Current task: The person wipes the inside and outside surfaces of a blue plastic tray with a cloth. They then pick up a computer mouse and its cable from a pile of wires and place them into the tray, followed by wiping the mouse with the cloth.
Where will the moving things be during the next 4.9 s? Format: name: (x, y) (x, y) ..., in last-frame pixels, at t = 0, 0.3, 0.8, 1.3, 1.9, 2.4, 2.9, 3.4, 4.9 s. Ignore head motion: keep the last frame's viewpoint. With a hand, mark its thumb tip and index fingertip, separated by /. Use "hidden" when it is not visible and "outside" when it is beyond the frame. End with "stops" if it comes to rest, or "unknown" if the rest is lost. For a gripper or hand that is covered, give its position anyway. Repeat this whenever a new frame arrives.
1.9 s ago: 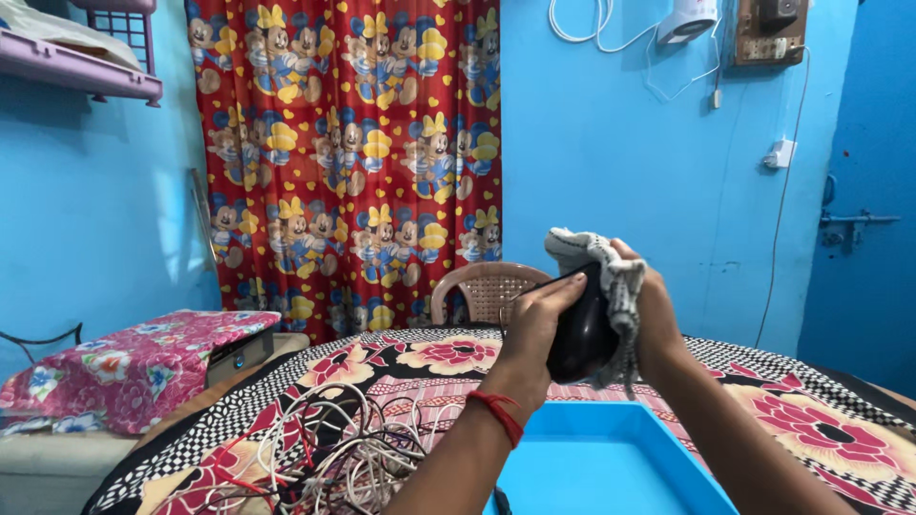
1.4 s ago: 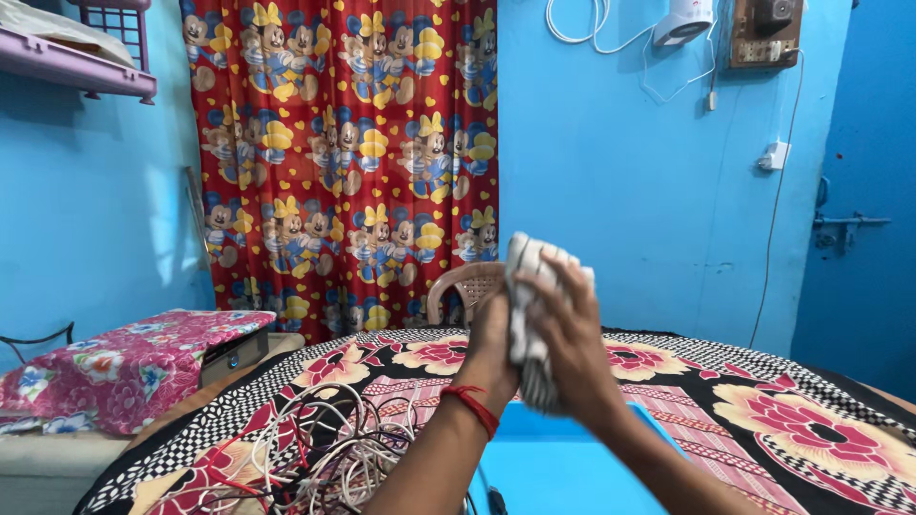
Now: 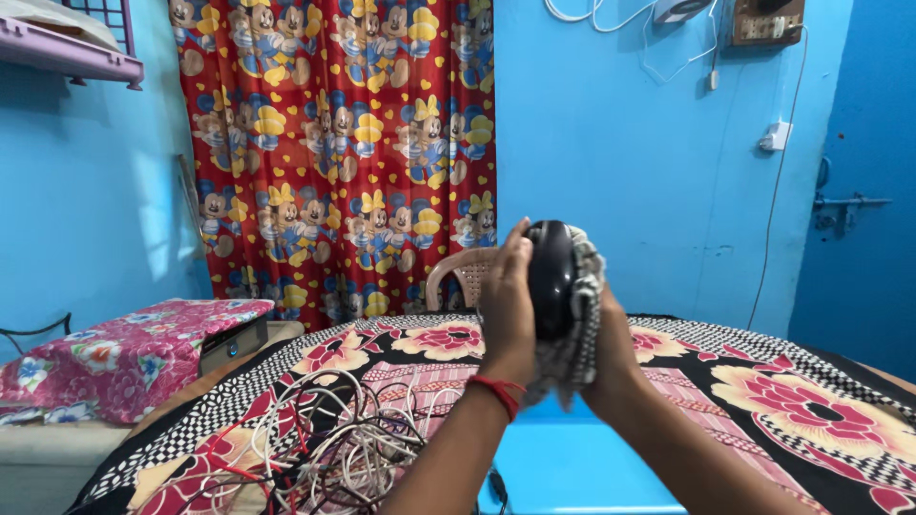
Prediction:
black wired computer mouse: (551, 279) (527, 271) (569, 301) (554, 296) (554, 277) (591, 300) (565, 309) (530, 294) (526, 257)
grey and white striped cloth: (580, 315) (538, 321) (587, 297) (572, 299) (547, 337) (620, 282) (602, 283) (560, 308) (539, 314)
left hand: (521, 245)/(524, 224) (504, 235)/(522, 231) (551, 257)/(572, 254) (538, 260)/(566, 259) (517, 246)/(550, 241) (562, 261)/(568, 254) (570, 273)/(552, 278) (525, 266)/(533, 256) (499, 240)/(529, 239)
right hand: (592, 262)/(541, 268) (569, 282)/(530, 277) (611, 249)/(565, 252) (592, 245)/(583, 231) (561, 269)/(541, 269) (623, 227)/(602, 241) (610, 227)/(622, 230) (578, 288)/(573, 259) (541, 336)/(542, 278)

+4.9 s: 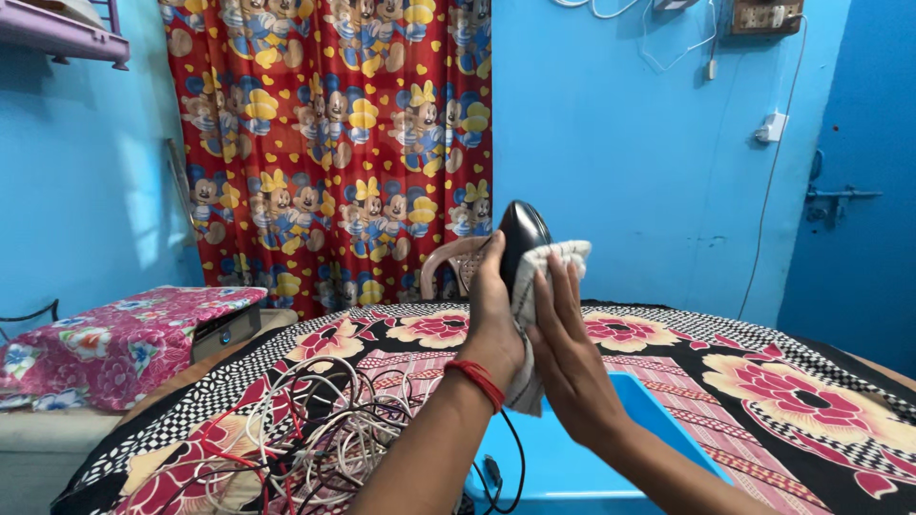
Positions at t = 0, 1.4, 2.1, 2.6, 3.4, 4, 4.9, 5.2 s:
black wired computer mouse: (524, 250) (546, 311) (544, 288) (558, 295) (569, 301) (544, 277) (529, 275) (528, 283)
grey and white striped cloth: (537, 308) (571, 307) (571, 310) (590, 289) (597, 301) (574, 316) (534, 352) (543, 375)
left hand: (496, 232)/(527, 232) (494, 257)/(574, 266) (489, 245)/(556, 239) (535, 262)/(562, 261) (573, 261)/(578, 264) (510, 249)/(516, 238) (510, 264)/(514, 274) (526, 262)/(534, 290)
right hand: (539, 329)/(541, 271) (568, 294)/(555, 273) (578, 272)/(575, 243) (590, 225)/(581, 211) (595, 238)/(570, 235) (580, 270)/(574, 260) (533, 285)/(512, 286) (538, 297)/(514, 321)

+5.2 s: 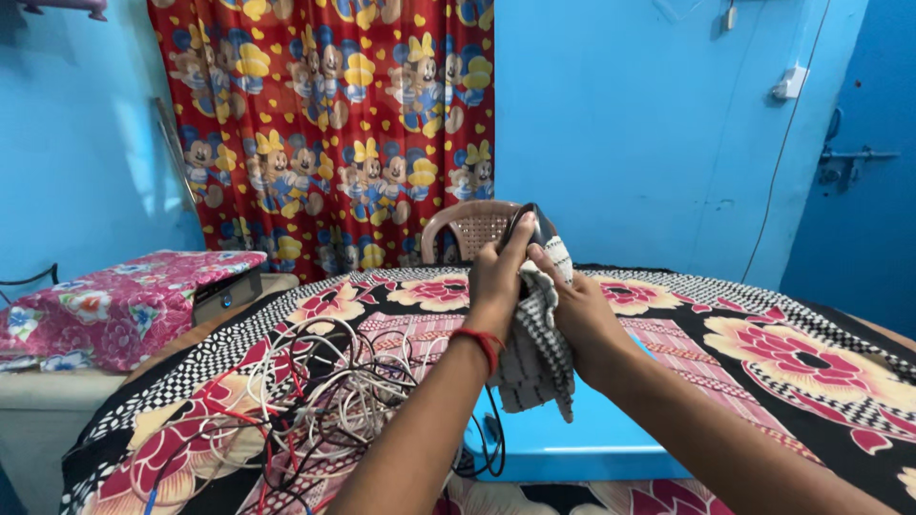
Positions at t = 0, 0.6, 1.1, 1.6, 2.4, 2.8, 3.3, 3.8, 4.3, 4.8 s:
black wired computer mouse: (527, 240) (499, 257) (521, 334) (551, 349) (589, 331) (534, 306) (489, 298) (483, 319) (469, 327) (541, 349)
grey and white striped cloth: (540, 329) (559, 293) (775, 434) (754, 431) stops
left hand: (525, 219)/(533, 249) (519, 231)/(494, 236) (528, 285)/(510, 286) (575, 273)/(577, 296) (598, 210)/(614, 212) (525, 180)/(535, 174) (485, 192)/(486, 181) (516, 219)/(523, 221) (503, 231)/(511, 240) (541, 215)/(563, 233)
right hand: (537, 253)/(512, 279) (539, 255)/(538, 232) (727, 393)/(718, 364) (596, 317)/(583, 259) (579, 228)/(563, 229) (557, 264)/(538, 249) (524, 256)/(513, 243) (526, 243)/(525, 233) (578, 279)/(569, 275) (599, 205)/(590, 208)

